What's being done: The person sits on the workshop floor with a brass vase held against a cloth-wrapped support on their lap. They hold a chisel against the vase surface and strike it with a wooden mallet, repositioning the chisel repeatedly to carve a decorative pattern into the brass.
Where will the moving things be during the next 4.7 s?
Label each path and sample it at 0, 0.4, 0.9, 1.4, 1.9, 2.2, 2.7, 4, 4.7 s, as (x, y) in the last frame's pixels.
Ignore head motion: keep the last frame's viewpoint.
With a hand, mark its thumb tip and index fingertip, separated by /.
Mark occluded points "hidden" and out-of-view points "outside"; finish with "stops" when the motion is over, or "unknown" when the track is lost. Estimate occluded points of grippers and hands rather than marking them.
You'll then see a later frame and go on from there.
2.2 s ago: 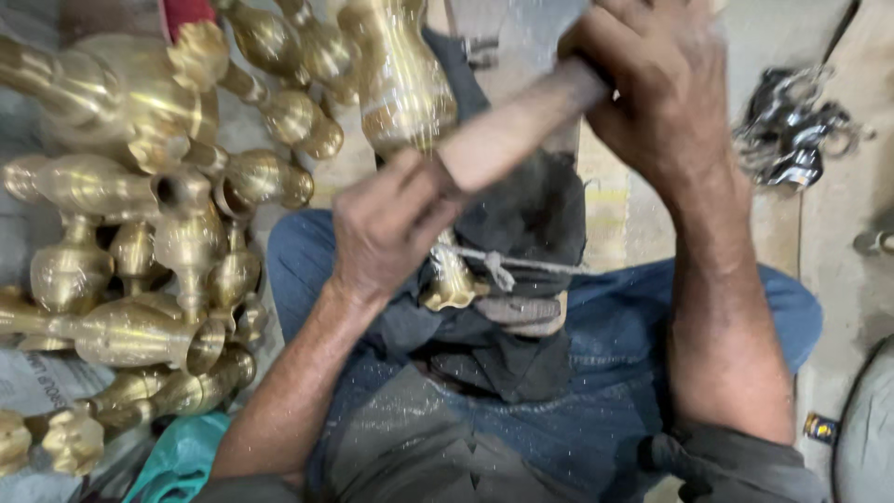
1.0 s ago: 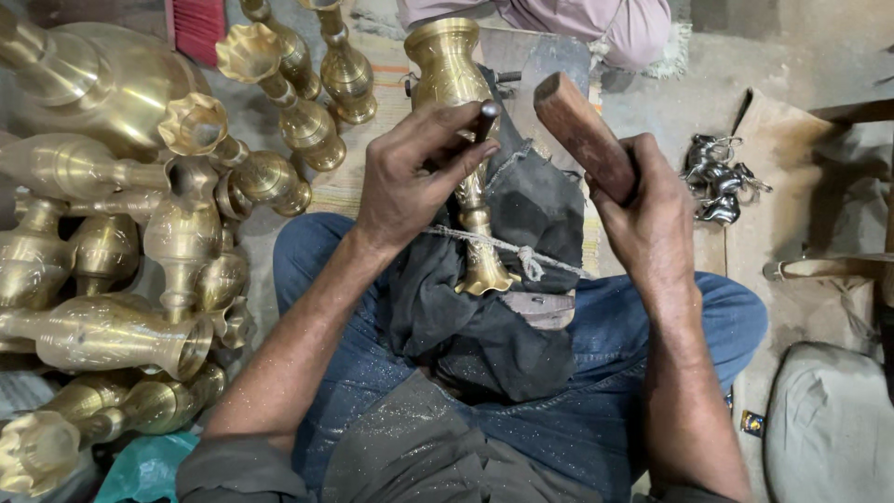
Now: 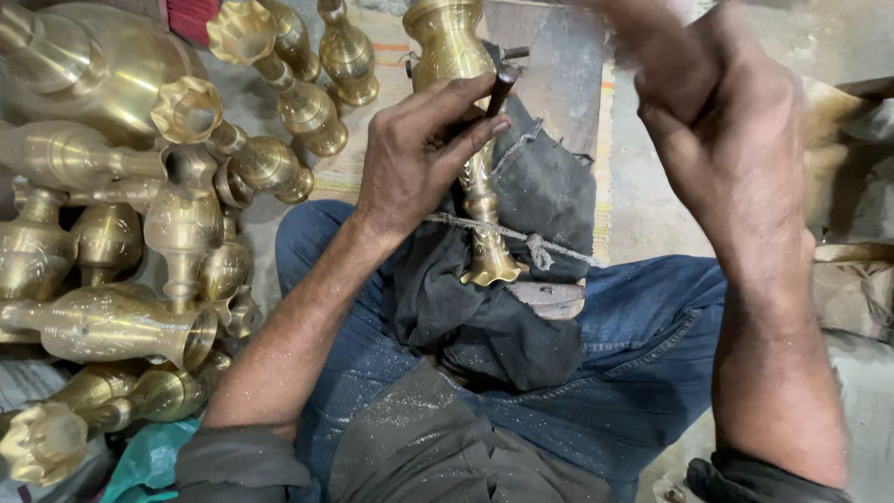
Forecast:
wooden mallet: (664, 59) (632, 69) (678, 72) (605, 90) (619, 84) (597, 97) (602, 95) (592, 101) (595, 105)
metal chisel: (499, 95) (502, 101) (505, 98) (501, 107) (502, 110) (495, 113) (498, 115) (497, 124) (499, 128)
left hand: (498, 134)/(491, 85) (500, 136)/(499, 87) (504, 137)/(497, 88) (503, 141)/(498, 98) (496, 148)/(494, 100) (497, 147)/(495, 96) (501, 142)/(496, 92) (496, 155)/(493, 110) (496, 160)/(497, 117)
right hand: (657, 103)/(691, 71) (636, 109)/(674, 85) (651, 109)/(672, 110) (652, 112)/(673, 92) (653, 123)/(678, 103) (660, 126)/(672, 101) (668, 125)/(682, 117) (656, 131)/(674, 132) (651, 137)/(664, 125)

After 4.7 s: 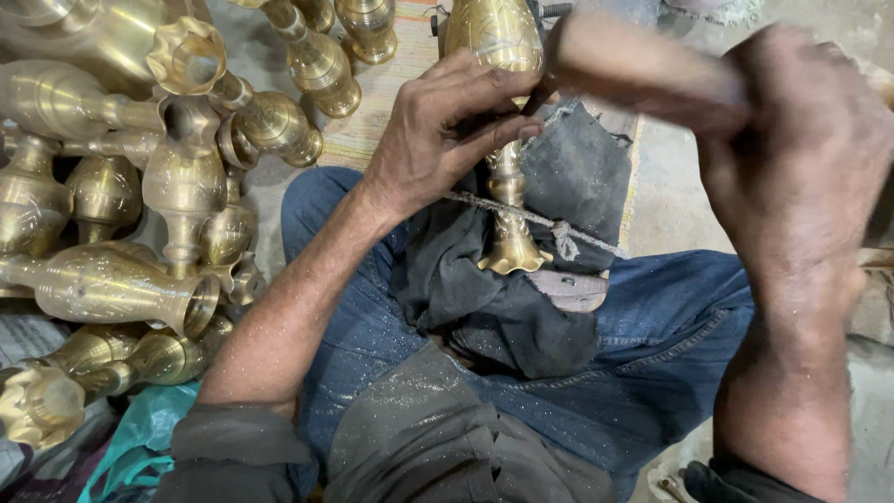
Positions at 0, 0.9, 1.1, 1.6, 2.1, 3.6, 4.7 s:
wooden mallet: (657, 77) (655, 76) (632, 98) outside outside outside (719, 4)
metal chisel: (538, 98) (538, 101) (503, 92) (403, 65) hidden (500, 102) (561, 71)
engraved brass vase: (500, 119) (500, 119) (500, 119) (500, 119) (506, 106) (534, 108) (565, 107)
left hand: (530, 136)/(537, 84) (524, 144)/(533, 96) (519, 148)/(530, 103) (434, 105)/(428, 74) (518, 255)/(544, 237) (500, 140)/(494, 111) (575, 103)/(569, 41)
right hand: (719, 120)/(740, 107) (685, 107)/(716, 104) (686, 103)/(710, 85) (617, 35)/outside (498, 25)/outside (571, 90)/outside (738, 46)/outside

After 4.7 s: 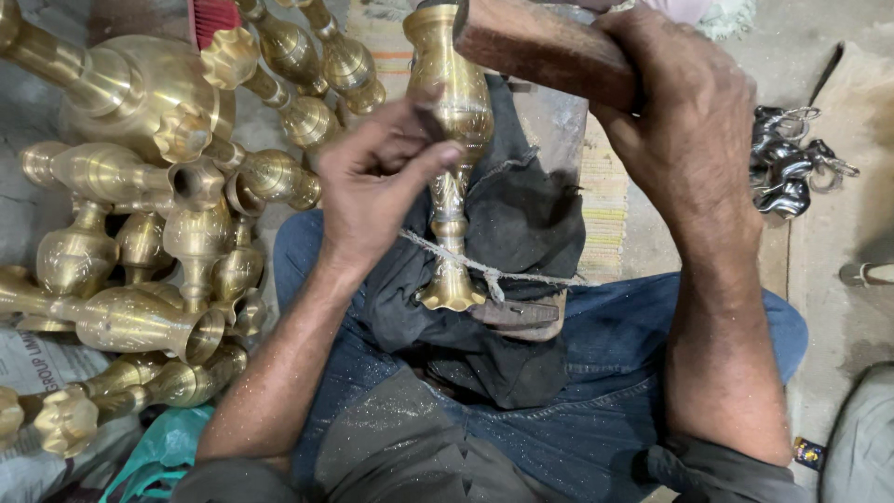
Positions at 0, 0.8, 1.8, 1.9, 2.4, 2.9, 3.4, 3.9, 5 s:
wooden mallet: (559, 53) (552, 96) (557, 61) (538, 90) (587, 71) (556, 75) (564, 104) (597, 86) (579, 101)
metal chisel: (429, 126) hidden (479, 130) (476, 137) (472, 127) (468, 124) (471, 146) (478, 131) (486, 155)
left hand: (449, 152)/(431, 100) (479, 172)/(481, 135) (480, 165)/(471, 124) (479, 163)/(471, 129) (476, 160)/(463, 119) (474, 161)/(461, 130) (477, 166)/(466, 134) (478, 163)/(467, 125) (481, 177)/(475, 150)
right hand: (594, 86)/(607, 40) (610, 88)/(610, 57) (579, 91)/(590, 64) (601, 93)/(608, 63) (578, 85)/(604, 62) (610, 118)/(606, 84) (606, 101)/(616, 85) (613, 110)/(621, 81) (596, 117)/(616, 81)

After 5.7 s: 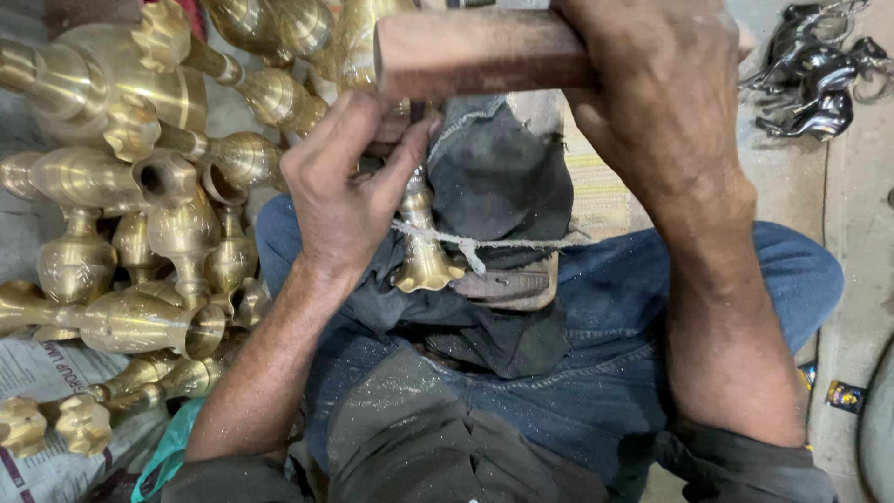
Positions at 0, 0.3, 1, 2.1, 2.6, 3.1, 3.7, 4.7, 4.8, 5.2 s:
wooden mallet: (510, 53) (558, 26) (507, 23) (513, 69) (555, 30) (578, 34) (612, 17) outside outside outside
metal chisel: (418, 110) (420, 98) (423, 98) hidden (442, 116) (446, 119) (451, 129) (273, 203) (259, 173) outside
engraved brass vase: (401, 126) (401, 126) (401, 126) (401, 126) (401, 126) (401, 126) (401, 126) (374, 110) (377, 111) (375, 97)
left hand: (427, 125)/(408, 95) (431, 129)/(409, 90) (431, 138)/(412, 101) (438, 144)/(421, 117) (444, 149)/(428, 114) (443, 147)/(427, 121) (444, 145)/(429, 129) (297, 208)/(280, 183) (284, 181)/(274, 155) outside
right hand: (562, 47)/(576, 11) (564, 50)/(587, 9) (568, 53)/(574, 9) (573, 38)/(577, 20) (569, 50)/(591, 13) (576, 42)/(589, 3) (538, 17)/(569, 18) outside outside outside

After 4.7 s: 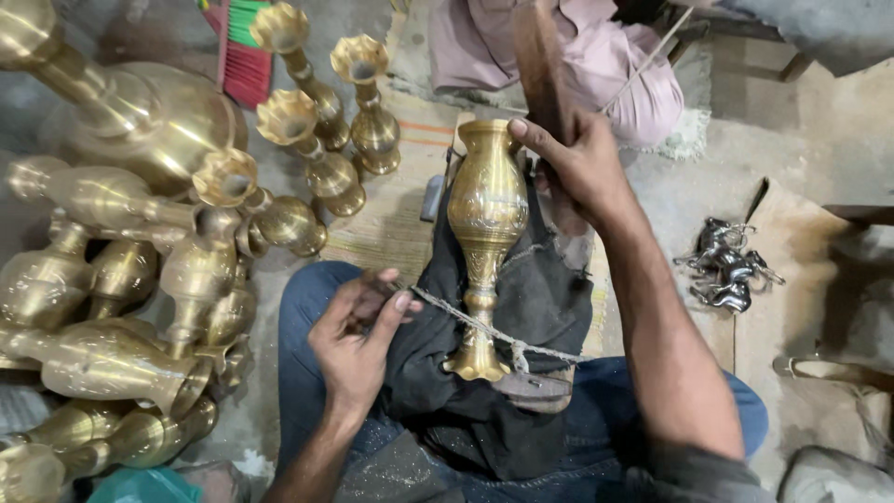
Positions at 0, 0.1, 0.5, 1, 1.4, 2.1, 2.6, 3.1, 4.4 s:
wooden mallet: (548, 105) (550, 109) (560, 127) (553, 113) (609, 61) (608, 74) (630, 91) (630, 87) (624, 99)
metal chisel: (380, 291) (380, 264) (498, 105) (500, 88) (552, 100) (531, 104) (534, 99) (537, 94) hidden
left hand: (401, 299)/(390, 275) (401, 277)/(394, 253) (508, 137)/(500, 95) (518, 112)/(513, 71) (543, 124)/(550, 87) (539, 126)/(533, 94) (536, 125)/(538, 90) (536, 119)/(535, 73) (536, 114)/(537, 68)
right hand: (516, 130)/(530, 143) (515, 124)/(526, 144) (540, 131)/(533, 151) (526, 128)/(530, 136) (579, 104)/(602, 82) (633, 90)/(646, 49) (674, 90)/(688, 77) (671, 96)/(694, 94) (673, 107)/(680, 79)

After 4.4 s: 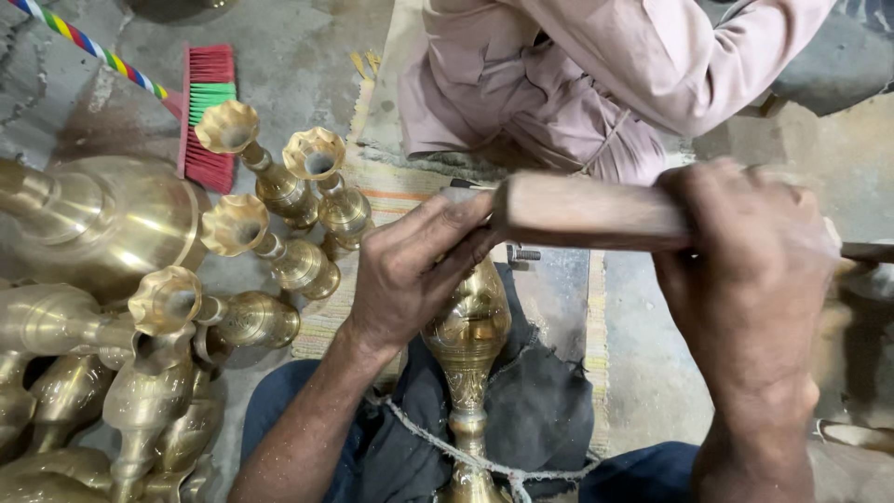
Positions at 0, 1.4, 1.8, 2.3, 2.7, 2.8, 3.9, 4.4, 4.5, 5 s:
wooden mallet: (608, 214) (668, 155) (670, 153) (591, 199) (590, 203) (642, 188) (503, 217) (510, 271) (519, 301) (570, 247)
metal chisel: hidden (495, 200) (497, 199) (490, 210) (488, 215) (500, 207) (408, 374) outside outside outside
engraved brass vase: (467, 342) (467, 342) (467, 342) (467, 342) (467, 342) (467, 342) (466, 352) (469, 406) (468, 440) (491, 383)
left hand: (504, 238)/(498, 191) (496, 230)/(490, 175) (494, 231)/(491, 176) (494, 234)/(494, 175) (493, 236)/(495, 177) (492, 239)/(496, 183) (412, 402)/(408, 365) outside outside outside
right hand: (668, 222)/(674, 198) (625, 213)/(675, 173) (624, 204)/(680, 145) (630, 221)/(653, 201) (629, 228)/(656, 210) (619, 229)/(656, 203) (469, 266)/(477, 212) (481, 328)/(499, 309) (495, 358)/(523, 340) (533, 273)/(538, 266)

